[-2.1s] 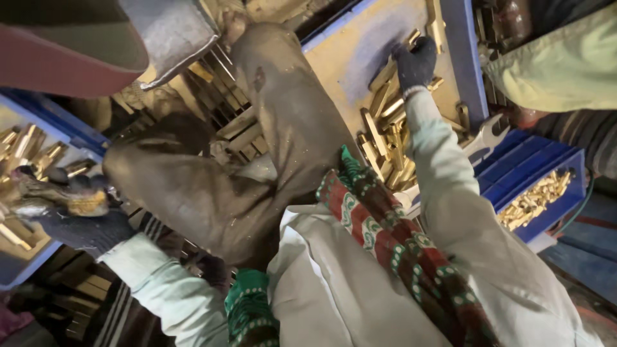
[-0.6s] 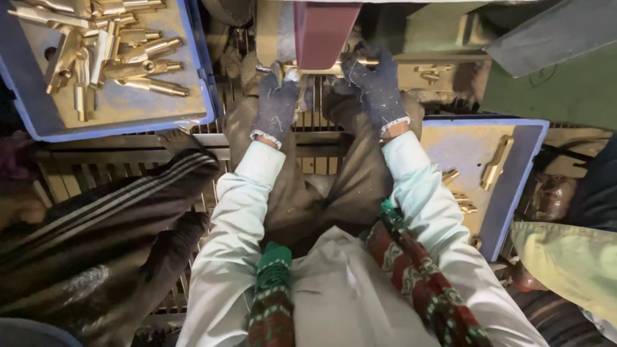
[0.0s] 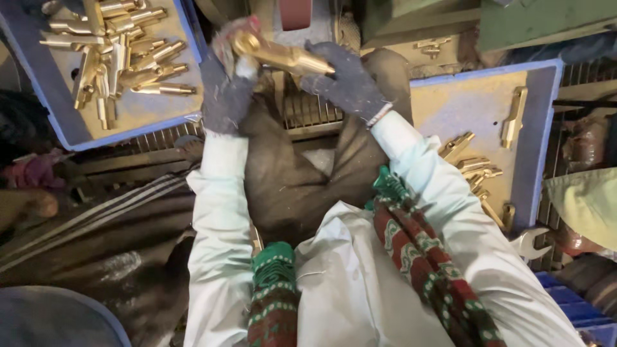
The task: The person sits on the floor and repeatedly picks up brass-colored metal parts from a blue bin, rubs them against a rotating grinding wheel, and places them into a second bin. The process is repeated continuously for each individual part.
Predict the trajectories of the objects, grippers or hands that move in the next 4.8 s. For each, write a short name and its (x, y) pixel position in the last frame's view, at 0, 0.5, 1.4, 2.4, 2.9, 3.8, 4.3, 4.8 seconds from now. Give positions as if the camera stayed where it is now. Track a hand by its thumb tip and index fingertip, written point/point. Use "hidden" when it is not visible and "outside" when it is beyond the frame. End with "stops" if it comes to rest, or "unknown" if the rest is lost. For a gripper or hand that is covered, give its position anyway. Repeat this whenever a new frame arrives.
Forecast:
brass handle part: (282, 56) (292, 40) (326, 34) (319, 38) (351, 33) (333, 38) (326, 43) (331, 109)
dirty rag pad: (231, 39) (254, 18) (267, 42) (271, 51) (292, 32) (290, 46) (282, 51) (281, 91)
left hand: (253, 55)/(251, 29) (268, 21)/(268, 25) (290, 48)/(282, 29) (287, 44)/(288, 43) (312, 55)/(309, 25) (301, 50)/(299, 42) (294, 53)/(293, 56) (303, 110)/(289, 79)
right hand: (300, 83)/(307, 51) (305, 61)/(306, 68) (360, 37)/(367, 10) (340, 29)/(353, 9) (375, 42)/(384, 6) (361, 26)/(373, 14) (350, 35)/(363, 17) (346, 129)/(352, 96)

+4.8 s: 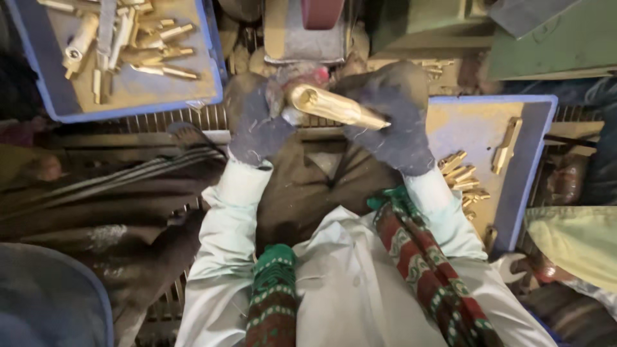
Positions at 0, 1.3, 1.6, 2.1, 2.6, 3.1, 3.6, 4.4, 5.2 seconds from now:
brass handle part: (337, 107) (328, 93) (334, 120) (319, 70) (324, 70) (147, 51) (138, 41) (122, 24) (122, 24)
brass handle part: hidden hidden hidden hidden hidden hidden hidden (368, 79) (320, 22)
dirty rag pad: (289, 82) (308, 67) (316, 86) (304, 41) (218, 52) (136, 62) (208, 85) (312, 82) (274, 31)
left hand: (310, 104)/(299, 71) (325, 86)/(322, 59) (325, 114)/(337, 85) (307, 44)/(316, 42) (310, 55)/(320, 57) (87, 63)/(105, 48) (190, 78)/(202, 58) (313, 83)/(327, 74) (288, 30)/(293, 21)
right hand: (349, 128)/(359, 96) (320, 132)/(319, 90) (329, 177)/(316, 153) (305, 100)/(304, 86) (314, 69)/(305, 75) (451, 133)/(467, 133) (427, 143)/(440, 141) (391, 89)/(403, 57) (346, 19)/(358, 1)

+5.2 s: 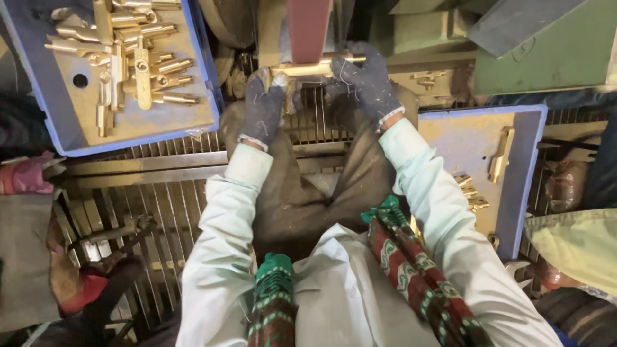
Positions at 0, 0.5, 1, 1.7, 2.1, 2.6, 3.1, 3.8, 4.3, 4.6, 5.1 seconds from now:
brass handle part: (313, 67) (317, 72) (302, 103) (290, 70) (290, 70) (318, 72) (314, 75) (327, 86) (344, 73) (339, 75) (331, 71)
dirty rag pad: (273, 77) (277, 81) (256, 94) (260, 47) (260, 46) (267, 78) (272, 79) (272, 90) (301, 73) (299, 78) (286, 77)
left hand: (285, 77)/(289, 68) (290, 81)/(289, 81) (275, 106)/(271, 81) (270, 46)/(270, 48) (267, 47)/(267, 38) (280, 84)/(279, 67) (280, 74)/(279, 80) (287, 102)/(286, 77) (310, 76)/(308, 70) (307, 76)/(302, 72) (298, 79)/(288, 73)
right hand: (336, 64)/(346, 47) (338, 69)/(348, 51) (319, 120)/(324, 91) (297, 94)/(298, 94) (299, 96)/(306, 85) (341, 71)/(350, 49) (336, 62)/(341, 57) (350, 96)/(367, 55) (366, 70)/(376, 58) (359, 70)/(372, 61) (349, 64)/(364, 51)

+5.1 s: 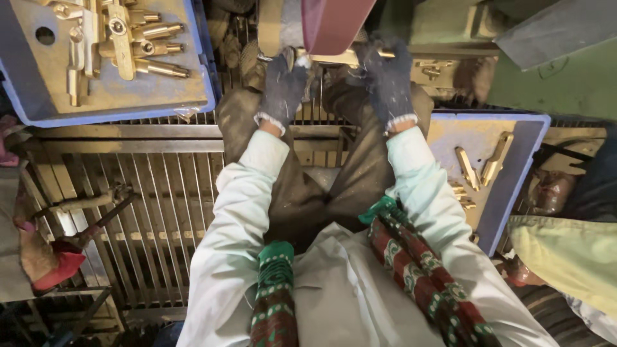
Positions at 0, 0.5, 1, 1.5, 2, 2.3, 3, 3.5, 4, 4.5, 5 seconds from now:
brass handle part: (342, 57) (335, 56) (327, 88) (321, 101) (325, 112) (328, 129) (324, 97) (253, 102) (200, 85) (142, 66) (142, 66)
brass handle part: hidden hidden hidden hidden hidden hidden hidden hidden hidden (449, 164) (339, 106)
dirty rag pad: (292, 58) (283, 61) (316, 67) (306, 72) (306, 95) (315, 101) (269, 85) (241, 76) (175, 103) (233, 105) (287, 99)
left hand: (306, 62)/(294, 53) (301, 63)/(302, 61) (325, 71)/(322, 55) (314, 78)/(317, 73) (326, 110)/(324, 90) (321, 116)/(330, 99) (313, 73)/(320, 70) (239, 76)/(246, 72) (143, 90)/(168, 85) (232, 95)/(231, 78) (307, 119)/(300, 87)
right hand: (364, 51)/(381, 38) (354, 52)/(366, 46) (320, 127)/(326, 83) (320, 123)/(316, 115) (323, 153)/(325, 117) (326, 182)/(316, 152) (321, 99)/(311, 99) (349, 166)/(362, 149) (393, 210)/(403, 209) (445, 171)/(445, 147) (363, 124)/(377, 84)

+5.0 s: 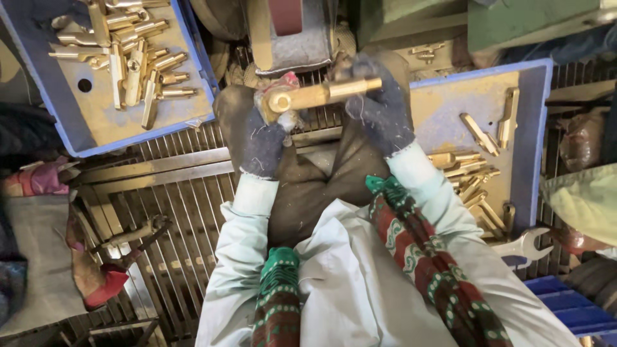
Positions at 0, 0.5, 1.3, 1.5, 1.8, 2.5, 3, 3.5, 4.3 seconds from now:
brass handle part: (323, 93) (313, 42) (315, 44) (323, 41) (318, 74) (285, 39) (291, 44) (314, 50) (314, 43)
dirty rag pad: (273, 96) (270, 53) (280, 57) (282, 52) (268, 66) (246, 18) (252, 23) (260, 59) (273, 55)
left hand: (294, 111)/(285, 83) (282, 55)/(278, 46) (295, 56)/(290, 56) (297, 54)/(287, 43) (291, 78)/(278, 51) (263, 15)/(261, 19) (269, 24)/(263, 20) (279, 68)/(274, 46) (288, 55)/(287, 57)
right hand: (349, 106)/(356, 65) (333, 37)/(343, 24) (339, 27)/(351, 16) (341, 23)/(355, 9) (337, 93)/(349, 59) (295, 63)/(298, 66) (299, 67)/(303, 55) (338, 56)/(345, 29) (339, 33)/(349, 16)

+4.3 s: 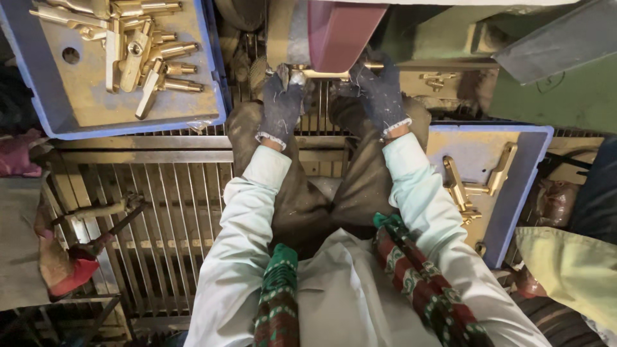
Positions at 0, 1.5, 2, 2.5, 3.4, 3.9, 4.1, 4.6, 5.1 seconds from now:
brass handle part: (330, 72) (355, 79) (347, 90) (358, 145) (335, 112) (343, 125) (344, 148) (334, 111) (334, 91)
dirty rag pad: (286, 74) (310, 77) (305, 87) (311, 117) (315, 86) (319, 99) (326, 125) (322, 86) hidden
left hand: (301, 78)/(300, 79) (322, 84)/(309, 73) (317, 86)/(308, 84) (318, 133)/(319, 109) (323, 92)/(324, 86) (336, 109)/(330, 97) (341, 146)/(344, 114) (331, 87)/(334, 79) (321, 76)/(334, 77)
right hand: (357, 69)/(368, 53) (378, 75)/(394, 60) (367, 83)/(379, 70) (410, 154)/(394, 136) (331, 133)/(326, 125) (339, 164)/(335, 131) (349, 184)/(337, 145) (319, 149)/(324, 131) (325, 99)/(320, 104)

